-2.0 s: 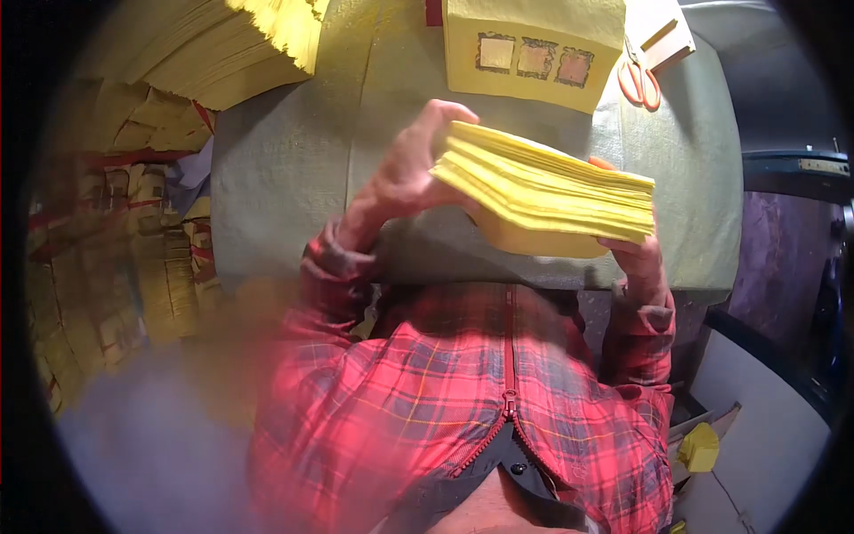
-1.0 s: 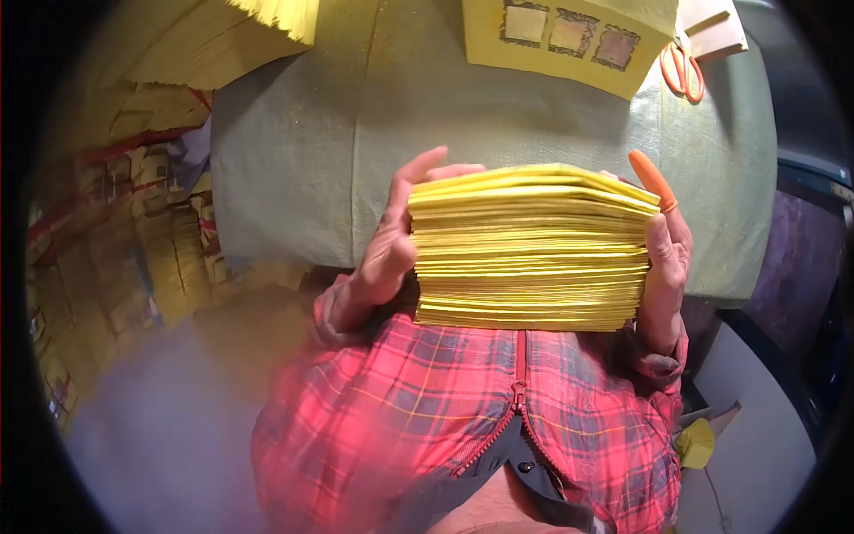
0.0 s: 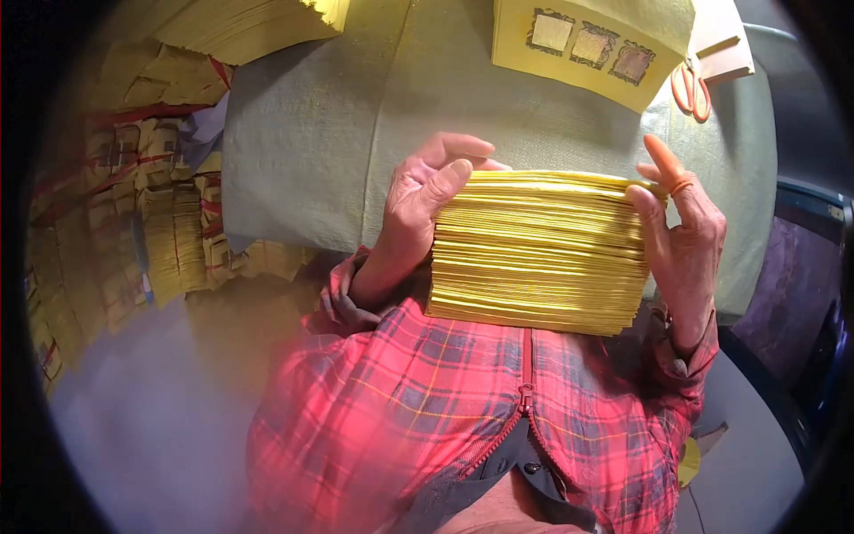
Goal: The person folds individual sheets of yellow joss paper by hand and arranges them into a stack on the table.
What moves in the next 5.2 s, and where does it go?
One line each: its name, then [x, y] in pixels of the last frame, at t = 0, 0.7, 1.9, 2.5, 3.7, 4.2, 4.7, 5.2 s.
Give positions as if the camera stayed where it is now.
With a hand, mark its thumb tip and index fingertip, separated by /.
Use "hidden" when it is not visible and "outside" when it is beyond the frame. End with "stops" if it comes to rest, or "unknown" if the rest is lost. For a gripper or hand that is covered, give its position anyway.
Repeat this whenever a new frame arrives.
stack of folded yellow joss paper: [540, 251] [539, 250] [552, 256] [542, 267] [545, 213] [542, 201] [539, 179] [535, 184]
left hand: [460, 156]/[488, 151] [419, 146]/[499, 160] [400, 156]/[485, 174] [429, 215]/[486, 201] [458, 189]/[473, 163] [483, 218]/[466, 150] [546, 187]/[541, 126] [468, 155]/[453, 102]
right hand: [633, 197]/[646, 141] [517, 287]/[522, 184] [623, 268]/[674, 190] [665, 282]/[634, 219] [644, 236]/[650, 186] [523, 225]/[513, 181] [542, 189]/[539, 152] [649, 192]/[663, 161]

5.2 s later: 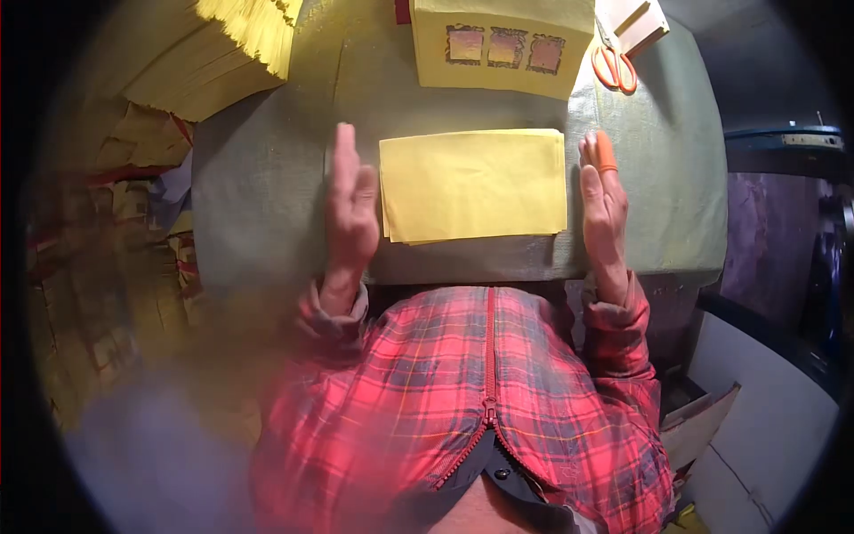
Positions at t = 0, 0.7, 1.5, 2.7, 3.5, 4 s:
stack of folded yellow joss paper: [472, 184] [470, 180] [454, 258] [484, 181] [260, 175] [201, 155]
left hand: [406, 169]/[387, 125] [461, 189]/[453, 134] [411, 291]/[429, 261] [437, 215]/[414, 165] [245, 174]/[230, 166] [190, 157]/[184, 157]
right hand: [583, 166]/[592, 135] [487, 184]/[494, 131] [472, 239]/[472, 197] [552, 208]/[582, 149] [331, 177]/[332, 150] [238, 150]/[245, 135]

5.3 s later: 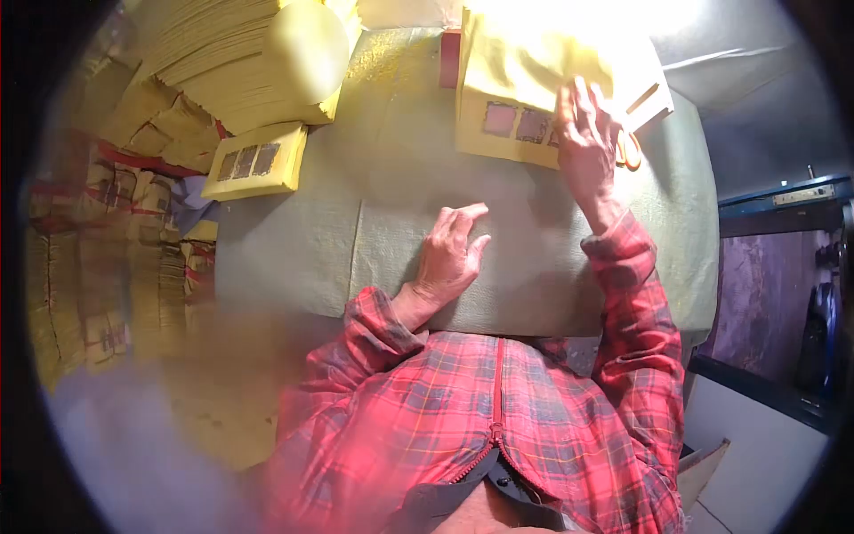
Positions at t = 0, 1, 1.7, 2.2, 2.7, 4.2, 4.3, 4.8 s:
yellow joss paper sheet: [534, 100] [504, 201] [512, 202] [515, 208] [513, 239] stops
yellow joss paper sheet: hidden [472, 170] [451, 176] [351, 186] [484, 165] [489, 191] [495, 193] [524, 198]
yellow joss paper sheet: hidden hidden hidden hidden hidden [522, 184] [548, 185] [654, 136]
left hand: [484, 242]/[484, 215] [475, 239]/[453, 189] [443, 212]/[436, 199] [302, 232]/[299, 210] [425, 217]/[422, 189] [475, 200]/[471, 189] [474, 201]/[470, 193] [480, 207]/[470, 193]
right hand: [567, 130]/[565, 94] [527, 216]/[531, 193] [540, 215]/[540, 197] [498, 243]/[506, 202] [541, 222]/[563, 182] [555, 212]/[557, 194] [579, 213]/[582, 194] [686, 167]/[693, 149]

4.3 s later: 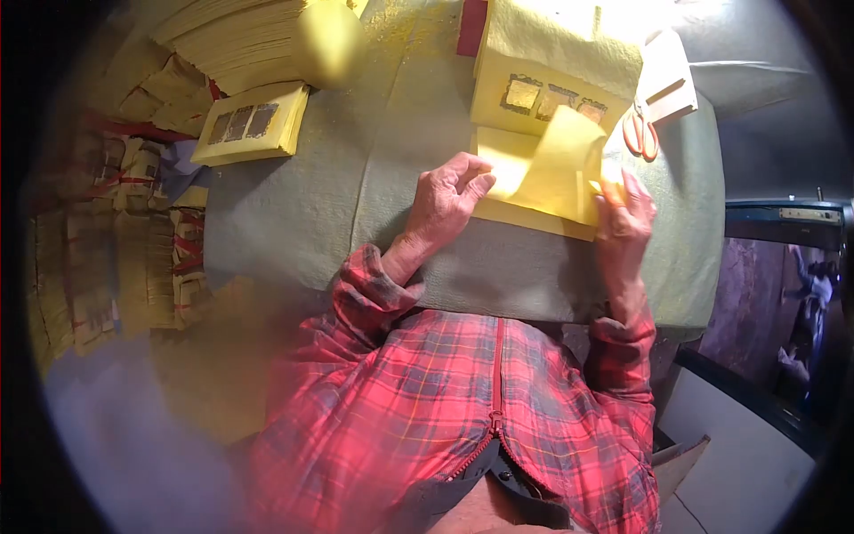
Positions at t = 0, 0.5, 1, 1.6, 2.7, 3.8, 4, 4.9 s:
yellow joss paper sheet: [514, 171] [545, 179] [524, 180] [526, 181] hidden hidden hidden hidden
yellow joss paper sheet: [567, 167] [687, 136] hidden hidden hidden hidden hidden hidden
yellow joss paper sheet: hidden hidden hidden hidden hidden [559, 55] [558, 42] [528, 163]
left hand: [490, 177]/[486, 168] [497, 184]/[486, 168] [493, 208]/[474, 149] [498, 214]/[479, 153] unknown
right hand: [597, 199]/[602, 181] [715, 172]/[725, 157] [526, 208]/[534, 163] [579, 142]/[581, 115] [582, 106]/[584, 67] [564, 126]/[568, 71] [574, 112]/[580, 71] [550, 184]/[543, 148]

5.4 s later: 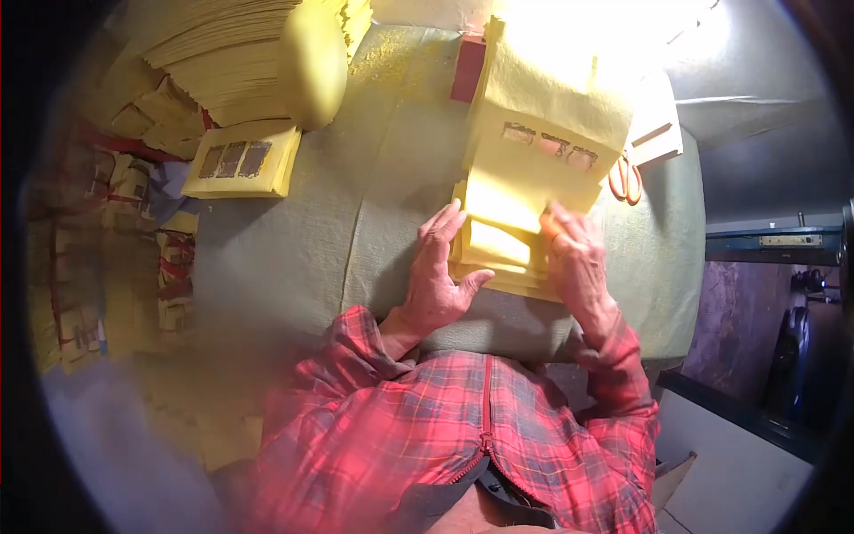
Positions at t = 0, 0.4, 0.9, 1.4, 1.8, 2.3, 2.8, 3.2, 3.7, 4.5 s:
yellow joss paper sheet: [534, 180] [523, 213] hidden hidden hidden hidden hidden hidden hidden hidden
yellow joss paper sheet: hidden hidden hidden [555, 114] [550, 131] hidden hidden hidden hidden hidden
yellow joss paper sheet: hidden hidden hidden hidden hidden [548, 124] [523, 227] [529, 218] hidden hidden
left hand: [490, 272]/[464, 212] [491, 270]/[469, 213] [492, 270]/[469, 213] [494, 274]/[471, 215] [491, 272]/[469, 215] [517, 265]/[518, 200] [535, 255]/[546, 201] [503, 254]/[497, 204] [495, 255]/[475, 200] unknown
right hand: [554, 225]/[551, 200] [574, 148]/[577, 122] [562, 162]/[563, 122] [549, 204]/[545, 165] [562, 210]/[560, 188] [554, 199]/[566, 149] [531, 272]/[532, 242] [580, 148]/[587, 109] [554, 207]/[555, 169] [572, 147]/[572, 115]

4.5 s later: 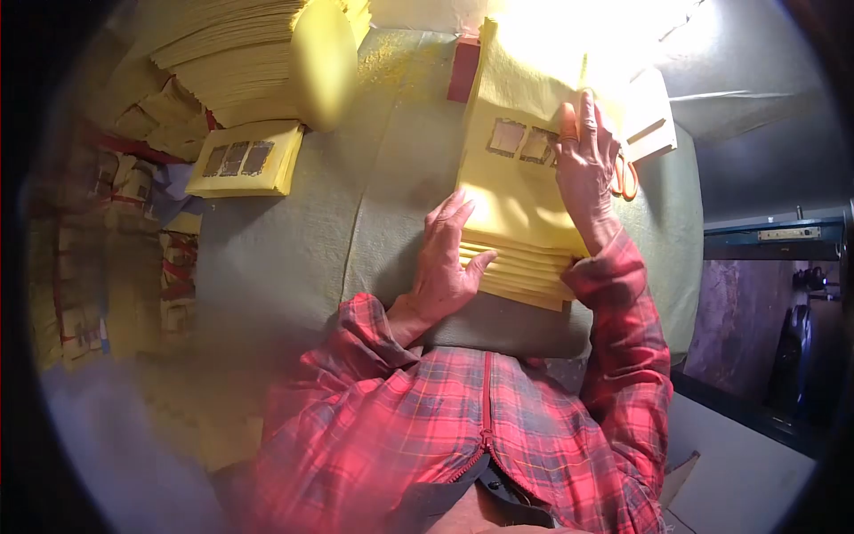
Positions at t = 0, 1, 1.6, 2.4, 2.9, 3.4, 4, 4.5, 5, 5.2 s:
yellow joss paper sheet: hidden hidden hidden hidden hidden [547, 108] [529, 172] [515, 201] hidden hidden
yellow joss paper sheet: hidden hidden hidden hidden hidden hidden [550, 91] [549, 102] [517, 210] hidden
yellow joss paper sheet: hidden hidden hidden hidden hidden hidden hidden hidden [547, 102] [543, 119]
right hand: [565, 143]/[564, 111] [543, 232]/[539, 200] [542, 235]/[541, 199] [565, 142]/[570, 109] [538, 174]/[539, 140] [535, 234]/[530, 206] [545, 223]/[544, 201] [561, 159]/[560, 137] [560, 140]/[561, 108] [563, 178]/[564, 154]

